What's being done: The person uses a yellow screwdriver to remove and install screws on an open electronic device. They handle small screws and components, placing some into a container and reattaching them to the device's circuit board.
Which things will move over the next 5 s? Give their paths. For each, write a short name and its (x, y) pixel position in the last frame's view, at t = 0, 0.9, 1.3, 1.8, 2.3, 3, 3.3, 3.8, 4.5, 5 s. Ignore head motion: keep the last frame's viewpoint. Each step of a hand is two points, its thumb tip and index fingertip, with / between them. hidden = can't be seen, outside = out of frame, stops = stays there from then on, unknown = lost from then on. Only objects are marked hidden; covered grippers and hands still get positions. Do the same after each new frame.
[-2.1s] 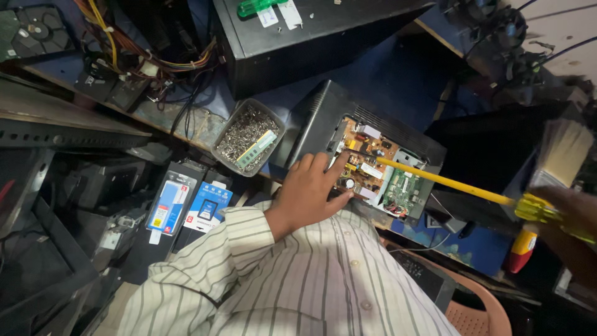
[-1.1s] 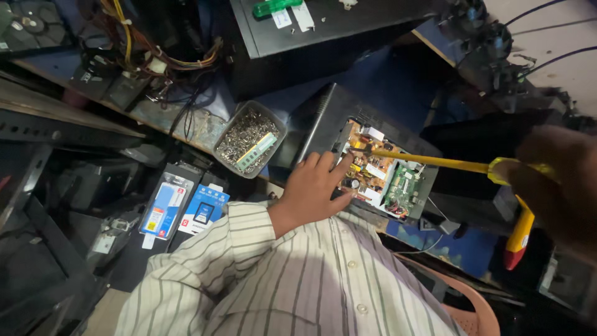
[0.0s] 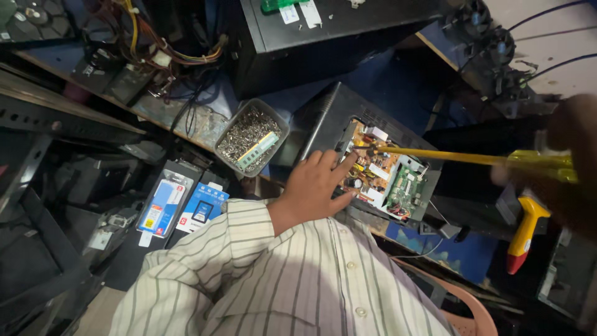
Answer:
yellow screwdriver: (476, 159) (469, 145) (457, 137) (456, 121) (449, 117) (443, 119) (437, 126) (444, 120) stops
left hand: (353, 196)/(354, 153) (350, 192)/(354, 154) (351, 138)/(353, 118) (403, 145)/(424, 123) (398, 143)/(416, 123) (402, 144)/(426, 113) (408, 144)/(421, 122) (411, 142)/(426, 120) (404, 142)/(431, 115) (398, 142)/(422, 118)
right hand: (502, 173)/(523, 148) (499, 151)/(516, 134) (491, 137)/(504, 124) (508, 127)/(532, 97) (484, 99)/(471, 88) (480, 125)/(511, 74) (479, 126)/(505, 112) (487, 115)/(485, 84) (491, 123)/(492, 93) (489, 123)/(491, 93)

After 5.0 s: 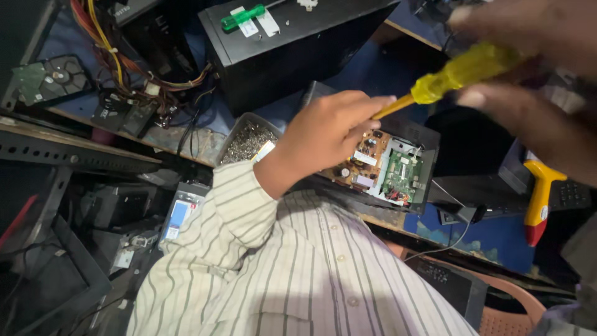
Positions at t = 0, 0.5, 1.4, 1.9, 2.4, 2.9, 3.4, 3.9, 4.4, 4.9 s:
yellow screwdriver: (420, 92) (417, 95) (416, 85) (416, 96) (415, 102) (412, 92) (420, 110) (287, 115) (220, 139) (206, 137)
left hand: (378, 126)/(396, 97) (375, 127)/(394, 91) (384, 130)/(380, 105) (381, 127)/(386, 104) (375, 129)/(379, 110) (367, 126)/(377, 101) (370, 138)/(371, 122) (328, 119)/(324, 114) (273, 133)/(270, 129) (270, 135)/(268, 131)
right hand: (464, 88)/(460, 59) (439, 93)/(440, 65) (463, 62)/(515, 31) (465, 91)/(477, 47) (440, 101)/(445, 62) (423, 101)/(450, 70) (418, 117)/(448, 75) (338, 144)/(339, 129) (339, 150)/(333, 138) (333, 148)/(334, 140)

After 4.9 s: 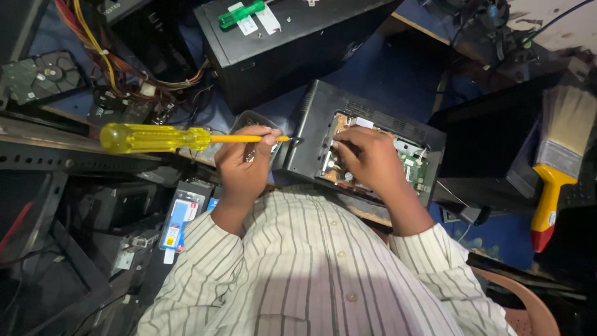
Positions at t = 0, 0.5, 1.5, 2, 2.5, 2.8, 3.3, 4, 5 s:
yellow screwdriver: (205, 138) (208, 140) (329, 117) (324, 118) (324, 125) (325, 130) (318, 140) stops
left hand: (271, 136)/(269, 131) (273, 139)/(271, 133) (317, 144)/(316, 131) (315, 145)/(315, 137) (318, 148)/(316, 143) (315, 153)/(318, 131) (330, 147)/(337, 138) (313, 137)/(311, 136) (279, 135)/(284, 129)
right hand: (336, 147)/(336, 139) (348, 148)/(339, 139) (344, 148)/(339, 140) (337, 147)/(338, 139) (339, 147)/(337, 138) (343, 149)/(344, 140) (336, 149)/(339, 143) (325, 154)/(328, 147) (306, 146)/(307, 145)

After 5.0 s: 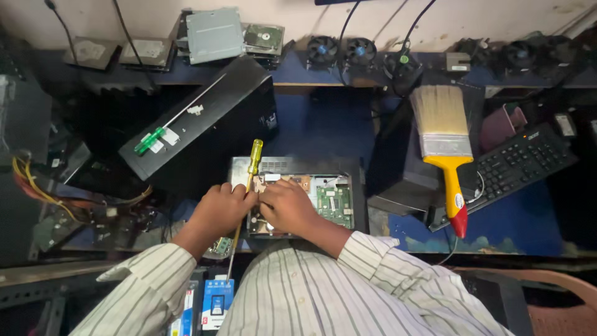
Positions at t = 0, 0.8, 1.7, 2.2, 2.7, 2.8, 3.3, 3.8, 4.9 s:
left hand: (243, 205)/(246, 198) (247, 198)/(248, 189) (253, 194)/(250, 190) (253, 188)/(247, 190) (243, 198)/(248, 187) (245, 198)/(248, 191) (251, 196)/(242, 199) (252, 183)/(239, 198) (238, 199)/(236, 202)
right hand: (264, 206)/(266, 205) (261, 200)/(261, 198) (263, 198)/(265, 197) (260, 200)/(260, 196) stops

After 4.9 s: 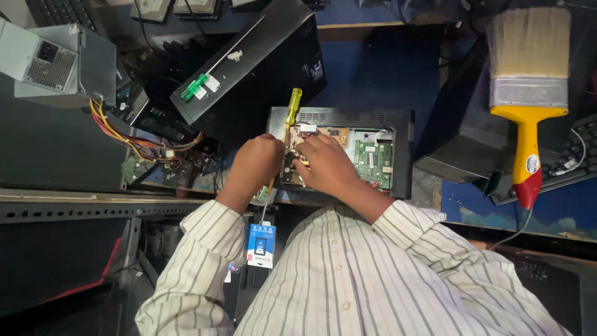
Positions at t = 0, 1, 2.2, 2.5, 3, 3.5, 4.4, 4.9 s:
left hand: (280, 152)/(278, 155) (264, 143)/(265, 144) (267, 176)/(260, 169) (266, 181)/(263, 174) (269, 178)/(266, 174) (253, 177)/(252, 172) (275, 171)/(279, 161) (276, 169)/(276, 164)
right hand: (297, 165)/(300, 150) (295, 165)/(297, 151) (319, 159)/(317, 143) (329, 166)/(330, 156) (329, 172)/(331, 165) (332, 175)/(332, 167) stops

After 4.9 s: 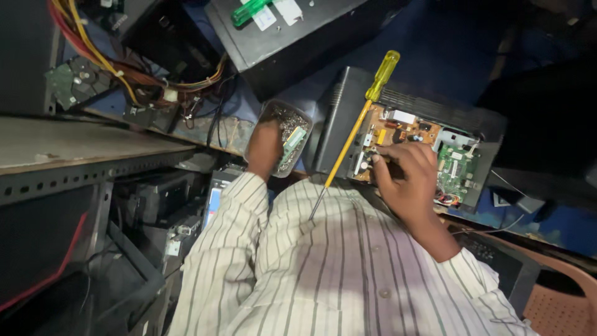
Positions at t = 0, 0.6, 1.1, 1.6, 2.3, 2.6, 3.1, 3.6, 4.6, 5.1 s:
handful of small screws: hidden hidden hidden hidden hidden hidden hidden hidden (372, 192) (390, 207)
left hand: (282, 125)/(283, 119) (283, 126)/(283, 119) (297, 152)/(289, 138) (318, 165)/(311, 149) (313, 155)/(313, 141) (273, 140)/(272, 136) (286, 119)/(290, 112) (282, 115)/(281, 108) (330, 195)/(393, 160) (353, 205)/(412, 176)
right hand: (377, 158)/(381, 152) (378, 154)/(383, 148) (379, 152)/(385, 147) (375, 153)/(385, 140) (373, 157)/(384, 141) (373, 159)/(382, 143) (371, 160)/(380, 144) (371, 159)/(378, 143) (428, 183)/(437, 170) (401, 204)/(409, 191)

